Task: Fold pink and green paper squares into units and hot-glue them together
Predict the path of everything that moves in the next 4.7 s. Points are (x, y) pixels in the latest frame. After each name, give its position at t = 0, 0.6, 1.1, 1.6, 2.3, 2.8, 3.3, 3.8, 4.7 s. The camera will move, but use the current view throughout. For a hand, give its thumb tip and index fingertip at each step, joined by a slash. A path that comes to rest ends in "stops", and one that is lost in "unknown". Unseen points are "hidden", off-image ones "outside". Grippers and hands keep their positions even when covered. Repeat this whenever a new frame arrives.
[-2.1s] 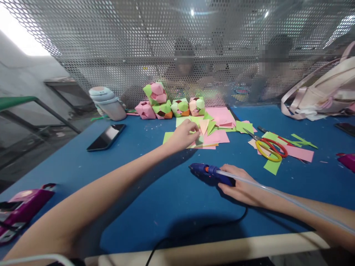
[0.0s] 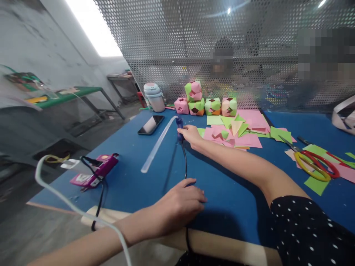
blue hot glue gun: (180, 124) (177, 127) (172, 131) (179, 126) (183, 128) (176, 125) (175, 127) (178, 128) (177, 129)
right hand: (178, 130)/(179, 134) (173, 133)/(177, 136) (169, 137)/(174, 141) (175, 132)/(178, 135) (178, 133)/(181, 138) (172, 131)/(174, 135) (170, 133)/(174, 138) (174, 132)/(173, 137) (175, 140)/(172, 135)

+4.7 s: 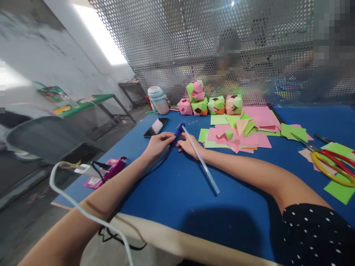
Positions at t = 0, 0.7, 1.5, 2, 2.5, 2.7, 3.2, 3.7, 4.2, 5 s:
black smartphone: (156, 127) (156, 127) (156, 127) (156, 127) (159, 122) (160, 123) (160, 124) (158, 125) (151, 132) (170, 159)
left hand: (175, 138)/(175, 137) (175, 137)/(175, 137) (170, 146)/(166, 157) (179, 168)/(180, 174) (166, 125)/(158, 122) (166, 126)/(157, 123) (165, 126)/(156, 124) (157, 124)/(154, 124) (156, 139)/(136, 130) (174, 178)/(156, 159)
right hand: (178, 142)/(176, 137) (179, 147)/(176, 139) (186, 160)/(180, 150) (214, 165)/(205, 162) (213, 169)/(204, 168) (213, 170)/(205, 169) (213, 170)/(205, 169) (212, 170)/(205, 171) (189, 166)/(184, 164) (172, 156)/(171, 159)

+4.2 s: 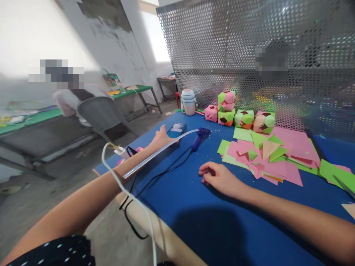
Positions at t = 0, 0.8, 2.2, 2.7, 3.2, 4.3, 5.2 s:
black smartphone: (176, 132) (189, 166) (190, 172) (190, 172) (214, 166) (218, 166) (215, 167)
left hand: (179, 140)/(165, 127) (188, 185)/(177, 162) (183, 188)/(177, 164) (185, 188)/(176, 165) (199, 154)/(205, 155) (203, 157)/(210, 157) (204, 159)/(211, 158)
right hand: (205, 177)/(200, 174) (191, 163)/(189, 165) (204, 181)/(202, 172) (201, 174)/(196, 174) (225, 161)/(219, 159) (222, 172)/(221, 153) (222, 171)/(219, 154)

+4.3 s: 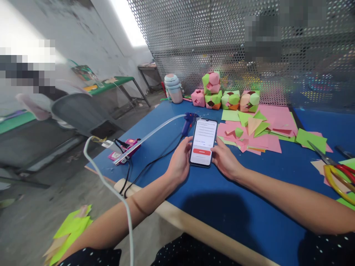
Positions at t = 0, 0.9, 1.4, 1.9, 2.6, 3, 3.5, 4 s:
black smartphone: (204, 143) (202, 145) (201, 145) (203, 148) (208, 151) (209, 152) (209, 154) (210, 155)
left hand: (190, 138)/(198, 138) (192, 140)/(199, 139) (192, 140)/(196, 139) (195, 142)/(200, 141) (197, 144)/(203, 144) (197, 144)/(203, 145) (198, 143)/(204, 145) (196, 145)/(200, 142)
right hand: (209, 149)/(208, 133) (209, 148)/(205, 133) (236, 124)/(233, 112) unknown

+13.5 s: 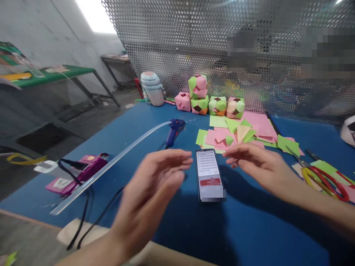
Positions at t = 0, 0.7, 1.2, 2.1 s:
black smartphone: (209, 174) (212, 172) (210, 168) (212, 168)
left hand: (177, 174)/(171, 155) (195, 161)/(193, 158) (201, 157)/(201, 148) (204, 159)/(203, 148)
right hand: (240, 164)/(228, 157) (227, 170)/(221, 161) (227, 159)/(221, 153) (223, 167)/(218, 153)

